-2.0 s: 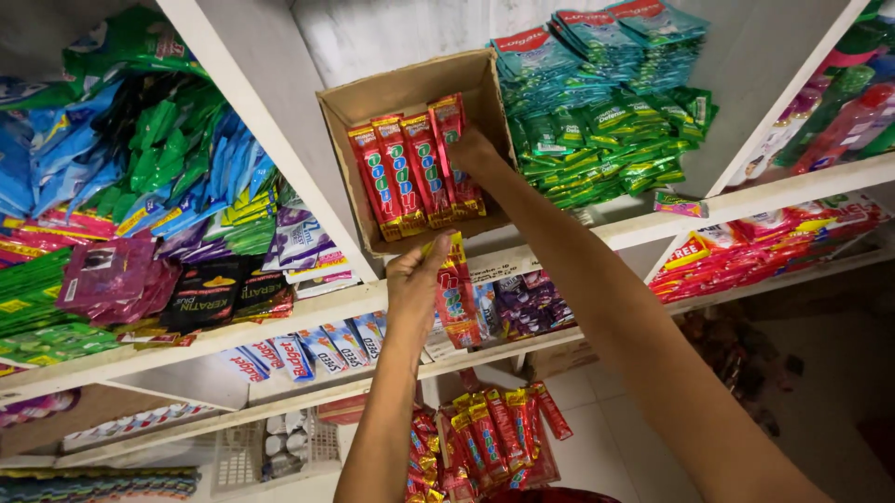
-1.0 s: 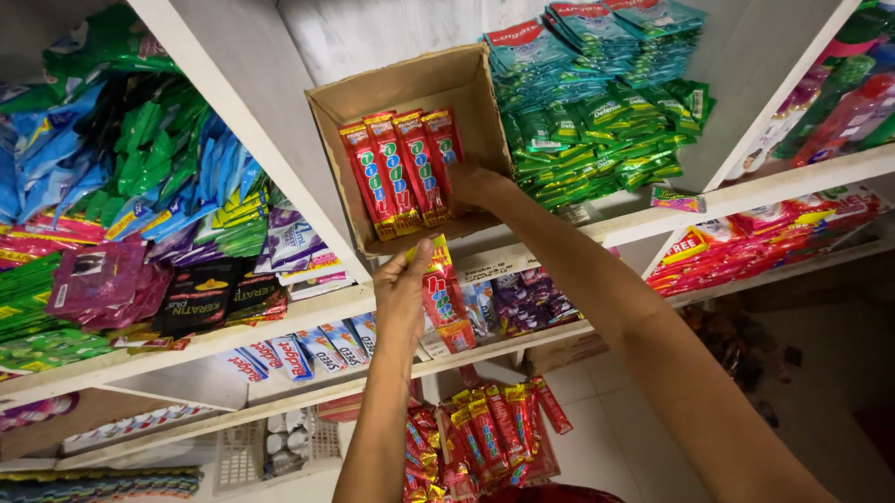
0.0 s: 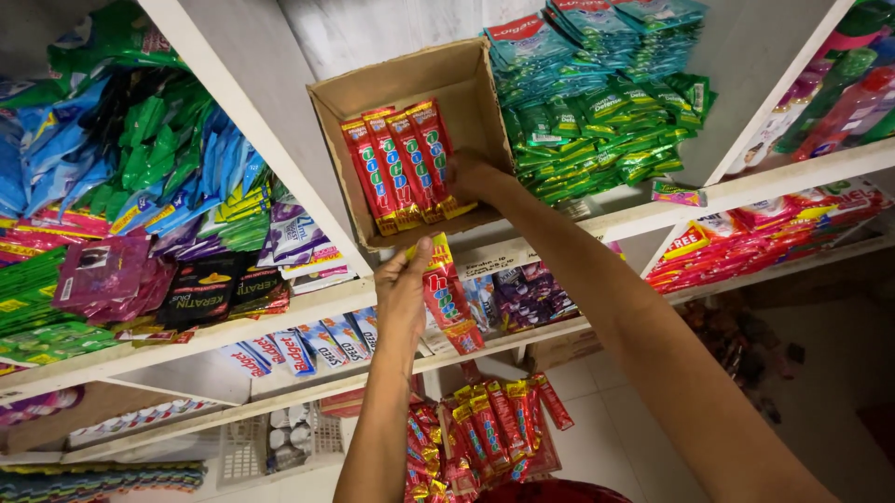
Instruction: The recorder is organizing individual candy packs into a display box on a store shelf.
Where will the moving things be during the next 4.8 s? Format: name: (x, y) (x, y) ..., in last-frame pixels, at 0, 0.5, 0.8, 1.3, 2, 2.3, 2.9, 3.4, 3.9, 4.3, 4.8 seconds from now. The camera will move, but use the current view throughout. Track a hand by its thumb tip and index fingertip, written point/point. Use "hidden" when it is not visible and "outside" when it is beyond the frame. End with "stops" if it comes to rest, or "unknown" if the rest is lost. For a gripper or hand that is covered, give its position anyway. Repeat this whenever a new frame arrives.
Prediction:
bunch of red and yellow packs: (404, 166) (399, 169) (402, 168) (400, 173) (398, 188) stops
red and yellow Hapee pack: (443, 288) (440, 285) (436, 285) (430, 286) (389, 274) (386, 304) (431, 331) (454, 356) (453, 348) (429, 350) (437, 346)
red and yellow Hapee pack: (464, 337) (458, 334) (458, 341) (459, 340) (477, 325) (520, 314) (523, 298) (496, 303) (508, 309) stops
left hand: (426, 244)/(428, 240) (425, 241)/(429, 234) (417, 242)/(424, 234) (406, 244)/(411, 239) (304, 240)/(323, 227) (305, 278)/(273, 259) (458, 316)/(454, 305) (437, 313)/(452, 301) (449, 339)/(464, 318) (448, 323)/(457, 304) (464, 307)/(465, 302)
right hand: (457, 195)/(457, 195) (442, 218)/(448, 190) (443, 215)/(450, 194) (436, 202)/(442, 183) (467, 315)/(460, 309) (463, 305)/(463, 305) (471, 306)/(467, 299) (468, 288)/(467, 285) (460, 301)/(460, 297) (487, 325)/(463, 296) (475, 301)/(470, 295)

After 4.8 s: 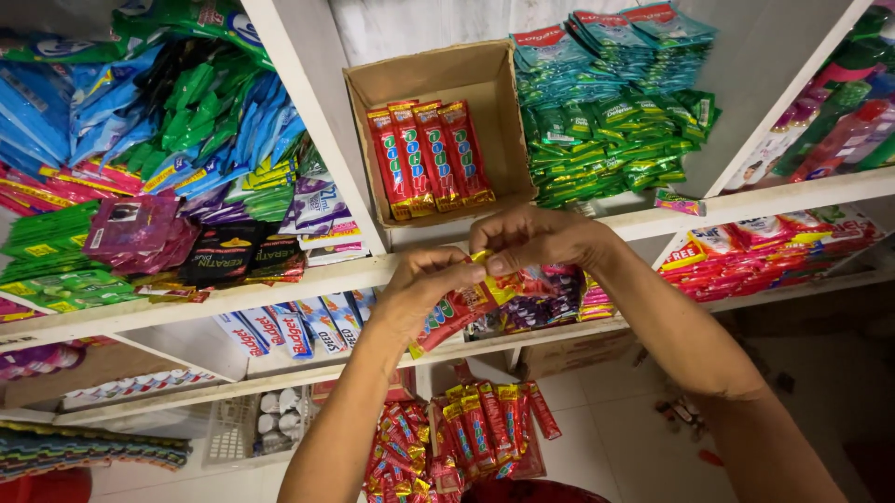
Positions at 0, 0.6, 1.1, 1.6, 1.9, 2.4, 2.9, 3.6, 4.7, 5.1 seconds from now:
red and yellow Hapee pack: (449, 313) (440, 325) (436, 339) (440, 336) (440, 348) (432, 343) (431, 341) (424, 293) (440, 323) (466, 298)
red and yellow Hapee pack: (520, 285) (529, 294) (532, 303) (524, 304) (522, 303) (528, 312) (516, 301) (516, 305) (493, 317) (488, 347)
left hand: (477, 279)/(478, 275) (467, 290)/(469, 293) (470, 299)/(472, 312) (467, 295)/(475, 301) (467, 322)/(476, 307) (479, 332)/(485, 330) (475, 323)/(479, 322) (387, 238)/(392, 236) (446, 349)/(435, 348) (497, 326)/(480, 291)
right hand: (488, 273)/(484, 268) (481, 294)/(476, 290) (476, 307)/(490, 310) (478, 298)/(483, 303) (475, 301)/(485, 305) (500, 332)/(491, 328) (484, 311)/(483, 310) (507, 252)/(503, 253) (481, 280)/(470, 282) (465, 246)/(462, 250)

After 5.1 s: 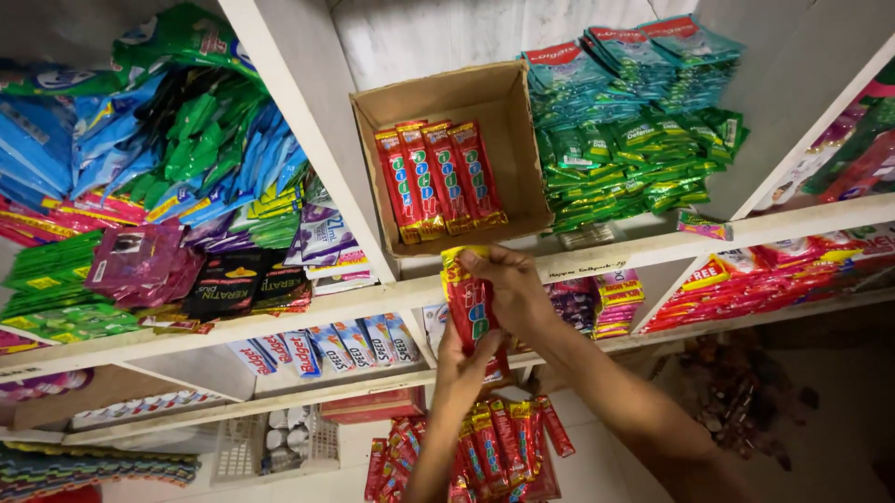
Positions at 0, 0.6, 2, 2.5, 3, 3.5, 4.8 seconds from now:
bunch of red and yellow packs: (438, 179) (435, 163) (460, 158) (483, 155) (501, 147) (438, 175) (416, 172)
red and yellow Hapee pack: (470, 307) (429, 314) (430, 304) (430, 301) (444, 281) (424, 269) (435, 303)
red and yellow Hapee pack: (492, 356) (440, 326) (439, 313) (439, 309) (452, 284) (430, 274) (441, 309)
left hand: (502, 334)/(484, 299) (450, 322)/(447, 311) (451, 309)/(446, 299) (449, 307)/(445, 297) (463, 288)/(460, 273) (441, 274)/(435, 259) (447, 308)/(440, 294)
right hand: (468, 255)/(465, 259) (443, 218)/(416, 213) (464, 219)/(452, 213) (470, 215)/(471, 200) (486, 207)/(481, 194) (440, 197)/(426, 186) (420, 193)/(452, 159)

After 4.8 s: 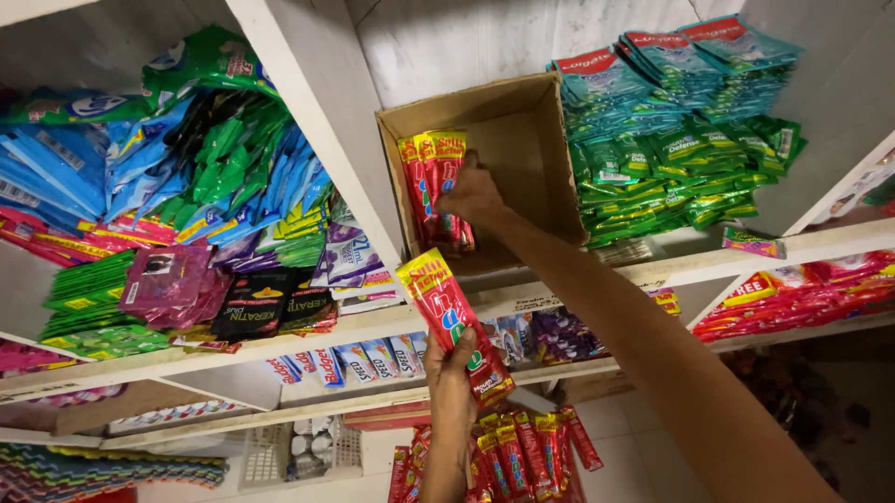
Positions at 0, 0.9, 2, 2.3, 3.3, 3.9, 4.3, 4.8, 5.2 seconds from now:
bunch of red and yellow packs: (434, 184) (445, 187) (443, 187) (439, 187) (431, 193) (438, 180) (443, 176) (445, 168) (445, 168)
red and yellow Hapee pack: (454, 326) (457, 326) (456, 327) (458, 323) (476, 158) (498, 144) (507, 154) (511, 149) (512, 148)
red and yellow Hapee pack: (460, 331) (463, 331) (461, 333) (464, 328) (498, 154) (494, 150) (493, 162) (491, 160) (491, 156)
left hand: (467, 331)/(459, 316) (469, 330)/(463, 316) (468, 336)/(461, 320) (467, 326)/(459, 305) (493, 180)/(484, 154) (480, 244)/(474, 242) (510, 234)/(490, 212) (465, 221)/(450, 184) (470, 220)/(467, 181)
right hand: (438, 205)/(471, 169) (473, 178)/(477, 169) (479, 191)/(483, 162) (479, 208)/(473, 175) (493, 199)/(496, 143) (496, 186)/(503, 172) (499, 192)/(503, 189) (504, 186)/(519, 149) (487, 199)/(519, 139)

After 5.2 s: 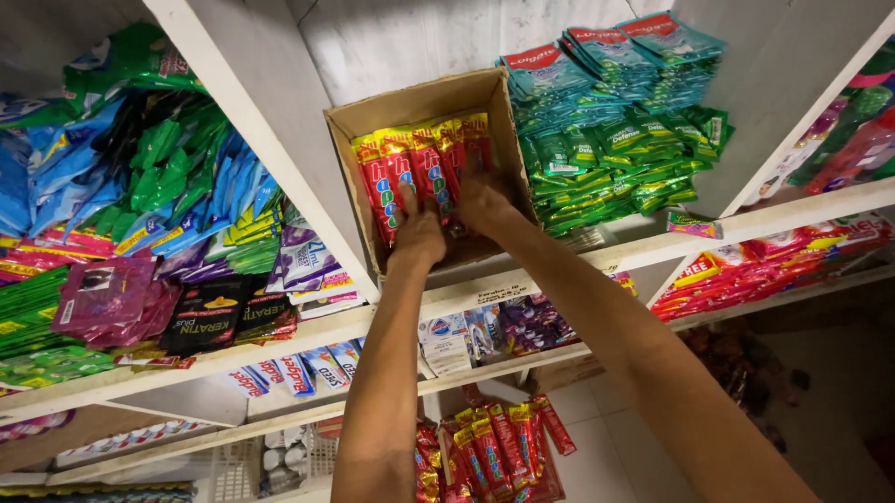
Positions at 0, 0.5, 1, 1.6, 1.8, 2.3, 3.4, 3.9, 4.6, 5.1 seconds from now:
bunch of red and yellow packs: (406, 177) (407, 177) (405, 180) (403, 179) (401, 177) (400, 178) (393, 180) stops
red and yellow Hapee pack: (453, 162) (454, 164) (451, 164) (448, 164) (446, 161) (448, 161) (443, 162) (444, 163) (435, 192) (436, 197)
left hand: (435, 230)/(430, 190) (433, 233)/(433, 199) (449, 234)/(429, 210) (439, 237)/(435, 220) (448, 238)/(426, 226) (460, 238)/(448, 220) (459, 240)/(443, 217) (465, 240)/(431, 230) (463, 241)/(445, 230) (465, 245)/(444, 226)
right hand: (452, 207)/(481, 144) (479, 195)/(481, 170) (464, 208)/(461, 204) (467, 215)/(470, 216) (460, 212)/(466, 212) (463, 218)/(469, 208) (453, 224)/(459, 219) (460, 226)/(465, 218) (425, 163)/(418, 126) (421, 151)/(415, 131)

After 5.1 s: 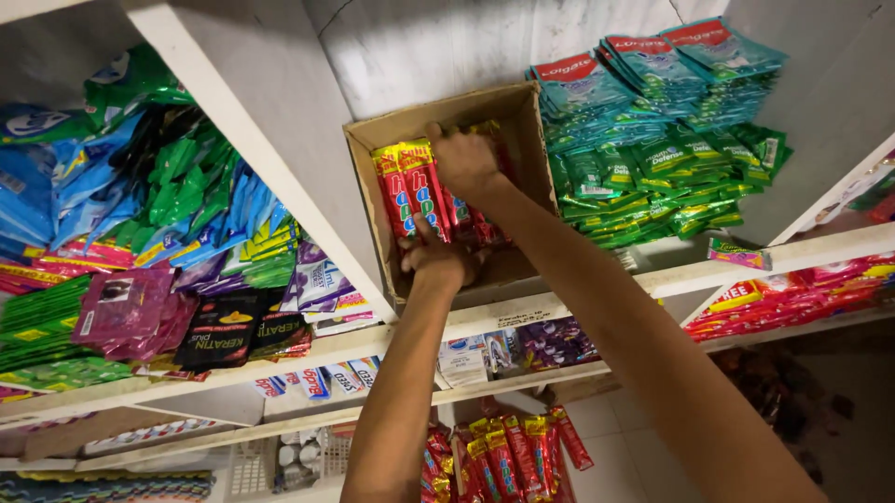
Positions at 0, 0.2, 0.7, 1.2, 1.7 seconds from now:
red and yellow Hapee pack: (459, 203) (459, 200) (459, 171) stops
left hand: (488, 254)/(466, 234) (465, 268)/(451, 240) (473, 258)/(458, 230) (480, 251)/(461, 233) (464, 255)/(447, 235)
right hand: (445, 154)/(439, 134) (442, 170)/(432, 139) (472, 232)/(472, 218) (471, 227)/(470, 219) (471, 241)/(472, 232)

